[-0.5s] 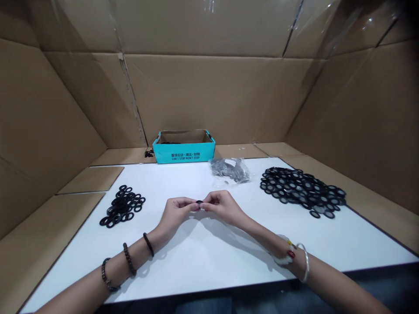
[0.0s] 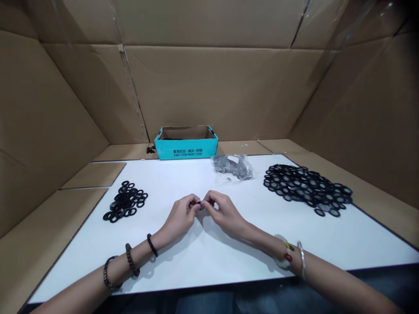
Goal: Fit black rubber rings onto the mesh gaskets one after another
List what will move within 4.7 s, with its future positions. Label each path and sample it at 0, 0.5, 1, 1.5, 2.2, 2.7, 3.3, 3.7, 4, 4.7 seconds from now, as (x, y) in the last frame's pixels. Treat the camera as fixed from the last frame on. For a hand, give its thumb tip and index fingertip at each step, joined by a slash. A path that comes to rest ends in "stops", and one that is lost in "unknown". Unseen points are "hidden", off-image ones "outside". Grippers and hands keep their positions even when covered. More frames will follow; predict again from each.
black rubber ring with mesh gasket: (201, 204) (202, 202) (199, 200) (202, 202) (201, 205) (271, 163) hidden hidden hidden hidden
black rubber ring: hidden hidden hidden hidden hidden hidden (122, 178) (162, 169) (183, 181) (193, 194)
left hand: (199, 205)/(200, 209) (202, 202)/(201, 205) (202, 199)/(199, 202) (203, 203)/(205, 206) (202, 204)/(205, 203) (160, 177)/(157, 177) (132, 180)/(124, 182) (161, 170)/(162, 170) (182, 181)/(183, 184) (193, 191)/(192, 197)
right hand: (203, 201)/(206, 208) (204, 199)/(208, 208) (201, 204)/(205, 213) (203, 207)/(198, 200) (202, 210)/(201, 203) (266, 166)/(270, 165) (268, 166)/(267, 165) (234, 177)/(231, 180) (232, 178)/(230, 178) (206, 190)/(208, 191)

